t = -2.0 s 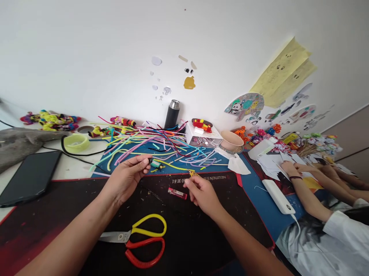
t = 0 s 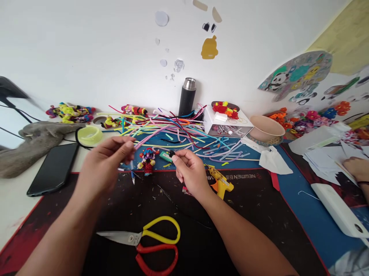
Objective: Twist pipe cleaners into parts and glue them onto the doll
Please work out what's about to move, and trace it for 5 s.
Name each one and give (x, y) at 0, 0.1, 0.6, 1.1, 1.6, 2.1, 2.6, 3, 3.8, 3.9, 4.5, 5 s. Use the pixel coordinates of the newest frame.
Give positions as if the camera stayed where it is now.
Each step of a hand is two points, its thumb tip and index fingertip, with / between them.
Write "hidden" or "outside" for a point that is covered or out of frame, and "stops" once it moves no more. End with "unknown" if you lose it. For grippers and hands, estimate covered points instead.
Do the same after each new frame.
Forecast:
multicolored pipe cleaner doll: (148, 161) (148, 161) (148, 161) (148, 162) (140, 163) (130, 152) (141, 158) (143, 159) (145, 161) stops
small black pipe cleaner piece: (172, 153) (173, 154) (170, 157) (169, 157) (168, 158) (159, 168) (156, 172) (156, 172) (157, 172) stops
right hand: (170, 156)/(174, 159) (172, 156)/(176, 159) (169, 158)/(173, 160) (169, 158)/(172, 161) (168, 159)/(171, 162) (160, 170)/(164, 171) (156, 174)/(161, 178) (156, 175)/(161, 178) (157, 173)/(161, 177) (157, 173)/(162, 177) stops

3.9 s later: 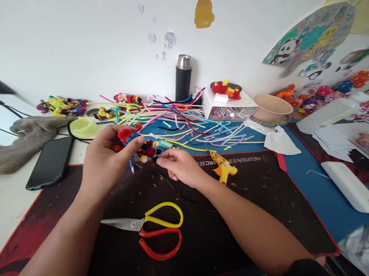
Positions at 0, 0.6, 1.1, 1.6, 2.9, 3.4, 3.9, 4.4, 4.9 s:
small black pipe cleaner piece: (155, 159) (157, 157) (157, 157) (156, 154) (159, 151) stops
right hand: (155, 160)/(160, 164) (157, 158)/(162, 161) (156, 158)/(161, 161) (156, 153)/(161, 158) (156, 153)/(163, 157) (158, 153)/(164, 157) (156, 153)/(162, 157) (158, 149)/(166, 157) (157, 151)/(165, 157)

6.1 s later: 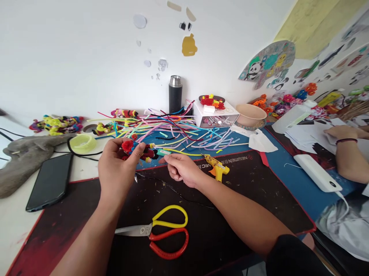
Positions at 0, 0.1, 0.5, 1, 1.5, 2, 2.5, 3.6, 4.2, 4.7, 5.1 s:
multicolored pipe cleaner doll: (138, 150) (137, 149) (137, 149) (138, 149) (139, 150) (134, 149) (132, 148) (130, 147) (134, 148) stops
left hand: (145, 142)/(132, 145) (144, 142)/(130, 145) (144, 142)/(130, 144) (143, 141)/(132, 144) (147, 143)/(133, 144) (141, 141)/(127, 143) (140, 140)/(125, 143) (137, 140)/(123, 142) (137, 140)/(126, 142) stops
right hand: (161, 155)/(158, 163) (161, 155)/(159, 163) (161, 156)/(159, 163) (162, 157)/(160, 162) (162, 156)/(160, 162) (156, 164)/(154, 153) (151, 171)/(151, 153) (153, 166)/(153, 152) (159, 156)/(151, 159) (161, 154)/(157, 161) (162, 152)/(161, 162)

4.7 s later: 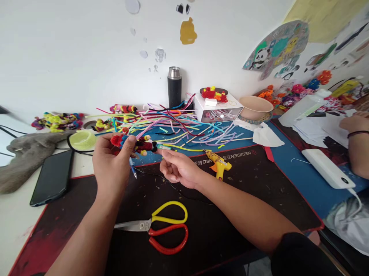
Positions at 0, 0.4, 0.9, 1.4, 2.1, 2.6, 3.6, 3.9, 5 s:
multicolored pipe cleaner doll: (132, 144) (133, 144) (133, 144) (133, 144) (133, 145) (134, 145) (133, 144) (135, 145) (140, 147)
left hand: (134, 137)/(123, 138) (135, 138)/(124, 139) (136, 138)/(125, 140) (136, 137)/(125, 141) (136, 138)/(125, 140) (139, 137)/(126, 141) (137, 138)/(125, 140) (142, 137)/(127, 141) (150, 140)/(134, 142)
right hand: (159, 150)/(156, 157) (160, 148)/(160, 158) (161, 147)/(159, 157) (161, 146)/(161, 159) (164, 144)/(162, 159) (166, 142)/(155, 149) (165, 142)/(157, 153) (162, 148)/(160, 155) (160, 152)/(167, 157)

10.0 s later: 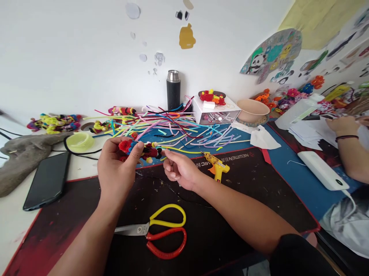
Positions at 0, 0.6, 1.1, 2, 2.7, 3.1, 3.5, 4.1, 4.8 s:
right hand: (163, 148)/(164, 156) (165, 147)/(161, 153) (165, 146)/(160, 152) (165, 145)/(159, 152) (160, 154)/(165, 159) (159, 154)/(165, 160) (159, 155)/(165, 160) (159, 155)/(164, 159) (160, 153)/(165, 159)

